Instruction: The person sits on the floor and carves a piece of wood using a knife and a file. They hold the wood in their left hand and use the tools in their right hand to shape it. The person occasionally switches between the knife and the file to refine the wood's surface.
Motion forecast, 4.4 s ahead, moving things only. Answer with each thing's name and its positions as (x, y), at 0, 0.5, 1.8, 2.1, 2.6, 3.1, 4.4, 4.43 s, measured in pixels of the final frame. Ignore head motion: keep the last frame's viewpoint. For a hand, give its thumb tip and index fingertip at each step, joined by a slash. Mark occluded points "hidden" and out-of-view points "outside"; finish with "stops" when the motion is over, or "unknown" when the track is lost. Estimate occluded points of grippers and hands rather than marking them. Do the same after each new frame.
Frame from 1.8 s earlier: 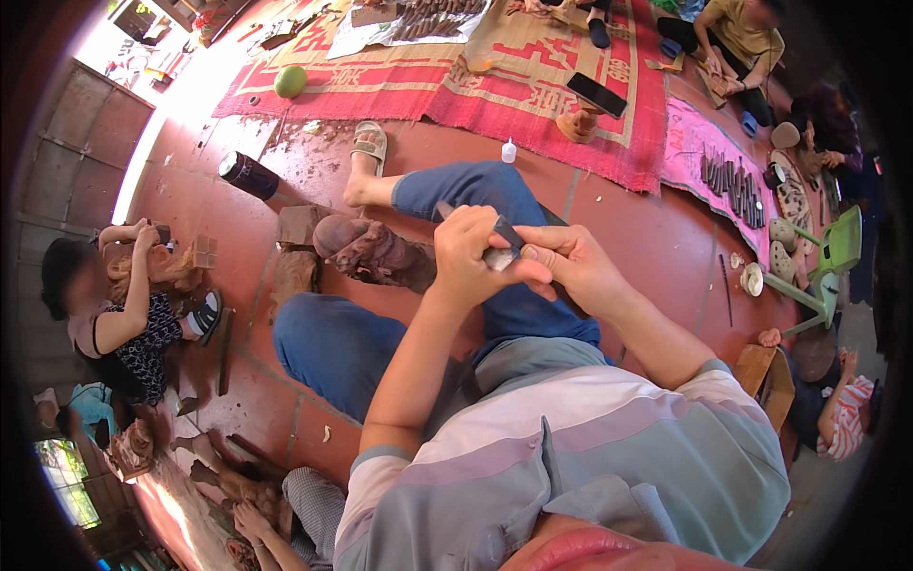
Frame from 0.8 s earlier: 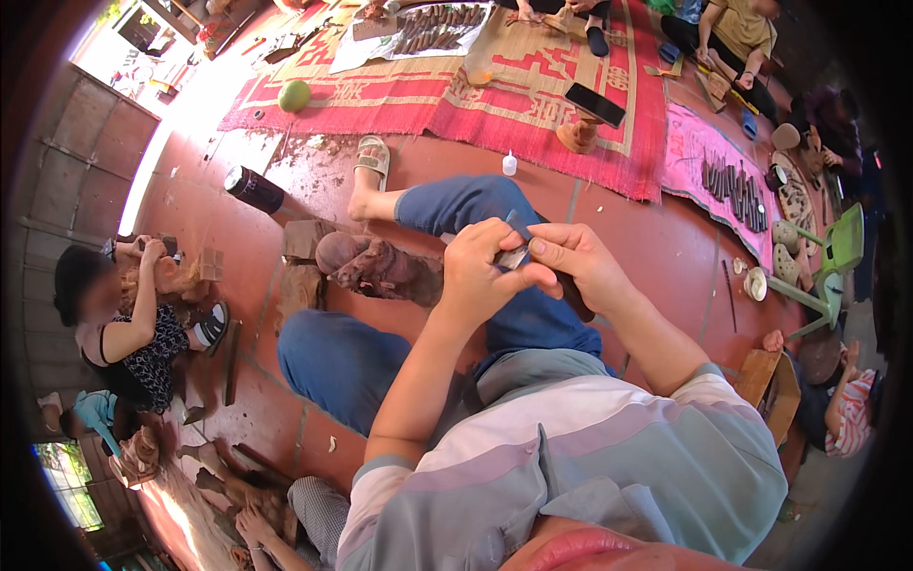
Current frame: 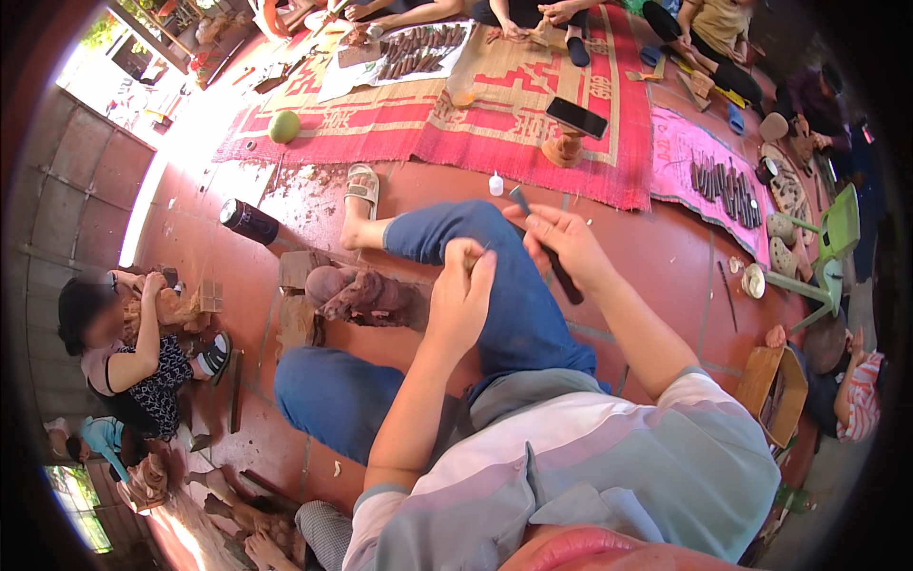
flat metal file-like scraper: (464, 305) (449, 336) (517, 335) (548, 346) (521, 339) (509, 267) (369, 234) (369, 221)
dark-handled carving knife: (549, 251) hidden (544, 161) stops
left hand: (487, 253)/(476, 257) (460, 330)/(456, 319) (455, 347)/(451, 340) (472, 345)/(471, 341) (451, 365)/(444, 365) (343, 327)/(289, 307) (367, 288)/(311, 248) (367, 289)/(311, 249)
right hand: (531, 221)/(511, 217) (540, 160)/(534, 155) (519, 348)/(495, 318) (533, 356)/(514, 344) (476, 361)/(471, 352) (473, 278)/(468, 267) (342, 268)/(344, 261) (345, 259)/(348, 252)

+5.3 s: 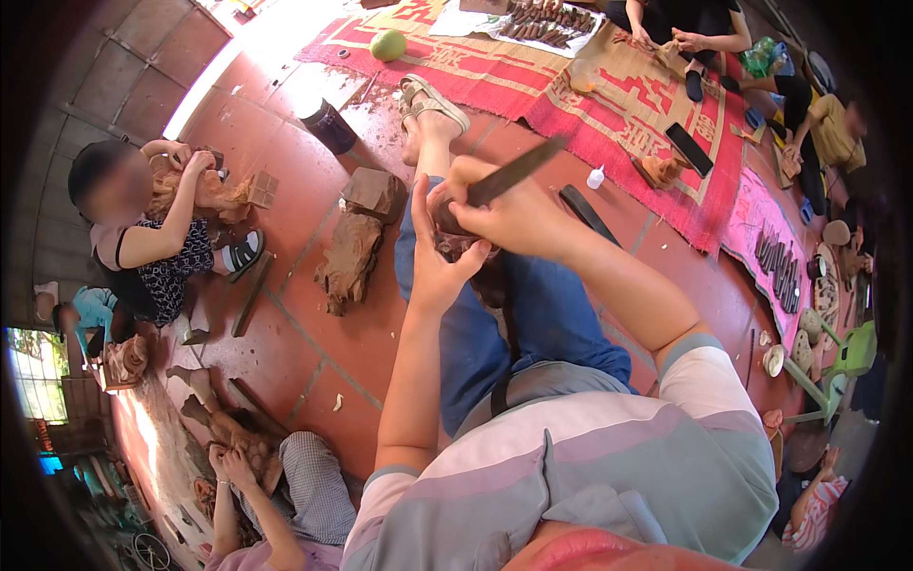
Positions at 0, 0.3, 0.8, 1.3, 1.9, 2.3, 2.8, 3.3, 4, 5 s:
carved wooden figurine: (468, 246) (470, 244) (468, 238) (470, 253) (470, 240) (469, 234) (461, 229) (473, 240) (482, 230) (476, 219)
flat metal file-like scraper: (506, 176) (514, 156) (528, 135) (485, 172) (514, 170) (547, 160) (536, 185) (605, 233) (615, 254) (602, 239)
left hand: (486, 243)/(426, 178) (489, 241)/(426, 177) (484, 246)/(420, 181) (485, 241)/(418, 178) (482, 242)/(417, 179) (483, 243)/(420, 180) (480, 240)/(417, 177) (441, 200)/(448, 175) (521, 233)/(428, 212) (456, 190)/(446, 174)
right hand: (469, 199)/(483, 194) (476, 196)/(485, 188) (480, 184)/(495, 176) (458, 215)/(462, 205) (472, 197)/(484, 191) (489, 191)/(505, 188) (477, 200)/(494, 195) (564, 232)/(570, 226) (577, 251)/(573, 243) (565, 237)/(566, 231)

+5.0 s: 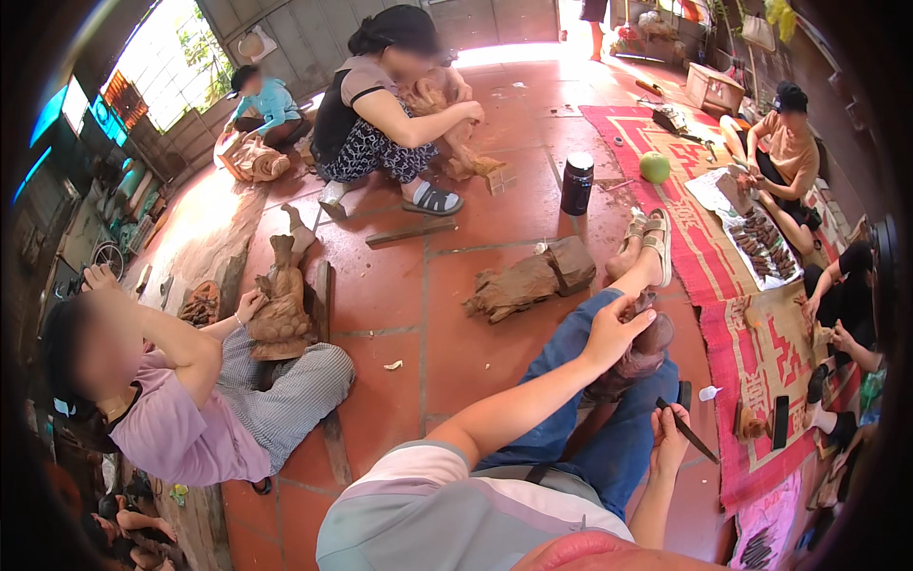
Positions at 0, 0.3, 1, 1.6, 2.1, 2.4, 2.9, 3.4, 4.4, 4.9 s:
carved wooden figurine: (638, 347) (638, 351) (640, 364) (628, 369) (636, 362) (637, 362) (636, 358) (641, 364) (641, 364) (632, 367)
flat metal file-like scraper: (688, 431) (691, 427) (731, 402) (673, 310) (710, 279) (712, 300) (732, 311) (682, 407) (713, 411) (718, 320)
left hand: (649, 318)/(649, 301) (643, 327)/(647, 313) (631, 324)/(640, 318) (606, 312)/(632, 317) (605, 315)/(631, 317) (605, 310)/(632, 318) (607, 311)/(629, 314) (588, 415)/(591, 407) (610, 386)/(621, 390) (648, 292)/(653, 300)
right hand: (669, 410)/(672, 407) (680, 411)/(674, 409) (702, 390)/(705, 383) (652, 336)/(655, 327) (666, 318)/(668, 309) (667, 328)/(670, 320) (694, 322)/(696, 321) (656, 407)/(653, 406) (699, 402)/(701, 390) (678, 335)/(685, 324)

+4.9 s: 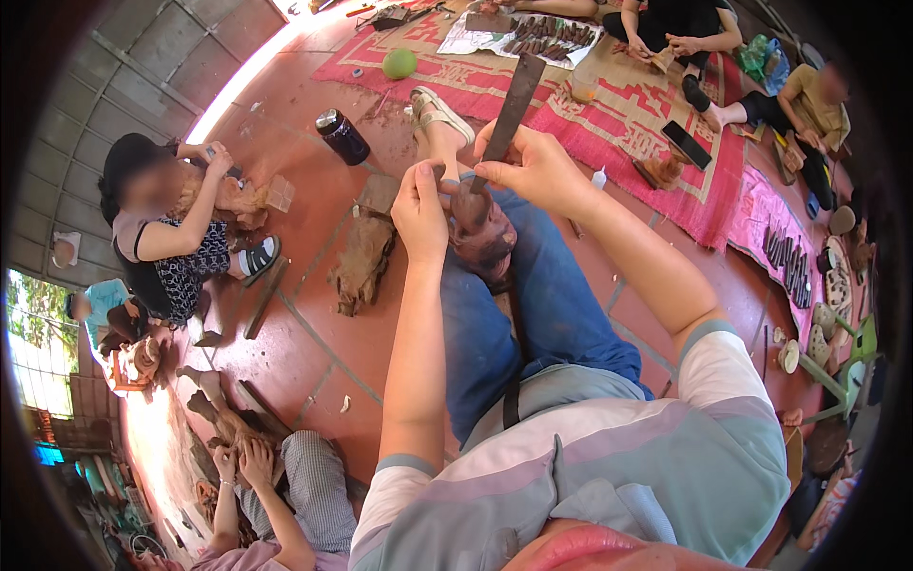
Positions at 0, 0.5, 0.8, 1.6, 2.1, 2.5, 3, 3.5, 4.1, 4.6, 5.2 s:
flat metal file-like scraper: (508, 120) (478, 118) (466, 133) (425, 140) (435, 120) (398, 155) (408, 133) (413, 135) (422, 126) (431, 137) (502, 135)
left hand: (422, 164)/(442, 164) (422, 162)/(442, 164) (421, 165)/(440, 167) (394, 177)/(432, 169) (395, 177)/(433, 168) (387, 183)/(428, 167) (392, 183)/(433, 168) (392, 185)/(434, 167) (392, 185)/(430, 169) (390, 187)/(428, 171) (405, 180)/(443, 168)
right hand: (481, 169)/(480, 154) (466, 173)/(466, 166) (464, 181)/(462, 171) (447, 196)/(448, 182) (447, 181)/(449, 167) (443, 197)/(436, 167) (442, 186)/(437, 156) (439, 185)/(436, 165) (439, 183)/(441, 165) (455, 190)/(449, 174) (483, 175)/(485, 170)

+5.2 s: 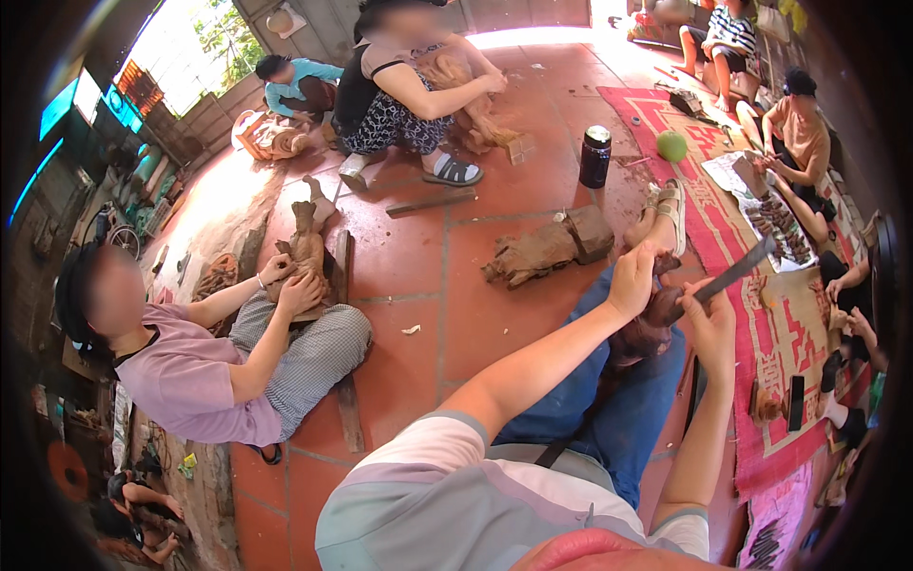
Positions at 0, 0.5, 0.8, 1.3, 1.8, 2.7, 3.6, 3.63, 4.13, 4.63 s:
flat metal file-like scraper: (725, 277) (736, 270) (733, 270) (726, 259) (707, 254) (702, 239) (712, 229) (707, 230) (718, 234) (721, 236)
right hand: (692, 289)/(695, 287) (696, 286)/(697, 284) (697, 283)/(699, 283) (687, 281)/(691, 277) (678, 283)/(680, 281) (672, 279)/(679, 272) (680, 272)/(685, 261) (675, 276)/(681, 264) (683, 274)/(686, 267) (686, 271)/(688, 267)

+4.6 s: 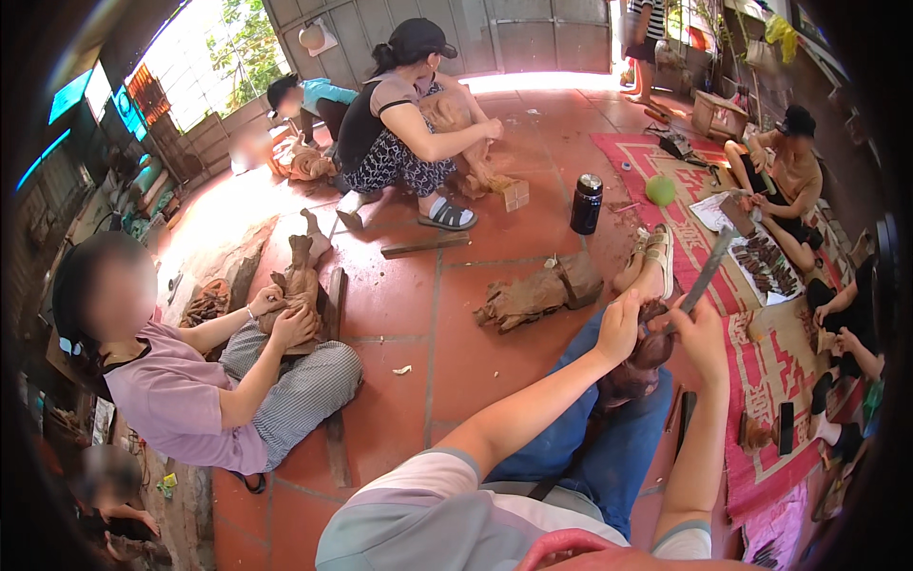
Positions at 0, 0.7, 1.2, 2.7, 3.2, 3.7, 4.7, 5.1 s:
flat metal file-like scraper: (703, 277) (674, 280) (649, 274) (686, 267) (663, 283) (688, 287) (697, 304) (737, 306)
left hand: (628, 290)/(651, 305) (624, 287)/(646, 299) (617, 287)/(642, 299) (617, 286)/(646, 293) (622, 286)/(653, 299) (621, 286)/(651, 301) (607, 281)/(634, 294) (607, 279)/(632, 290)
right hand: (669, 312)/(672, 308) (661, 318)/(663, 309) (647, 319)/(653, 313) (659, 313)/(663, 299) (655, 321)/(661, 312) (661, 320)/(666, 317) (666, 326)/(671, 322) (699, 313)/(703, 313)

